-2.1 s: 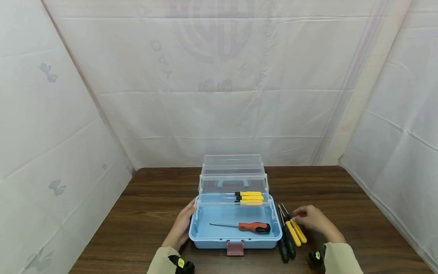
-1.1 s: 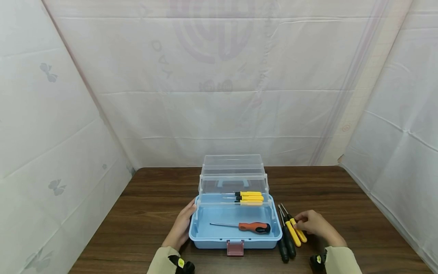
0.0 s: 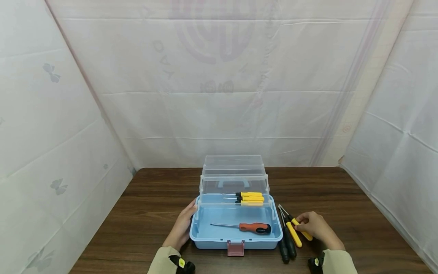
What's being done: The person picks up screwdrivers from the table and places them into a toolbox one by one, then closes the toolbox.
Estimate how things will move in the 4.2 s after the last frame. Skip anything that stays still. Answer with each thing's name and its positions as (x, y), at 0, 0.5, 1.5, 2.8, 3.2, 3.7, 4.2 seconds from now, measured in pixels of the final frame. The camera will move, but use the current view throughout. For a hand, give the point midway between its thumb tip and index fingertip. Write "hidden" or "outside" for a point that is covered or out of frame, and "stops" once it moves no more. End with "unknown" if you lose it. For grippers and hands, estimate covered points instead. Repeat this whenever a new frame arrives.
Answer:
yellow-handled screwdriver: (295, 222) (295, 223) (296, 217) (293, 205) (292, 202) (290, 200) hidden
right hand: (292, 228) (292, 227) (293, 223) (290, 211) (289, 207) (288, 205) unknown

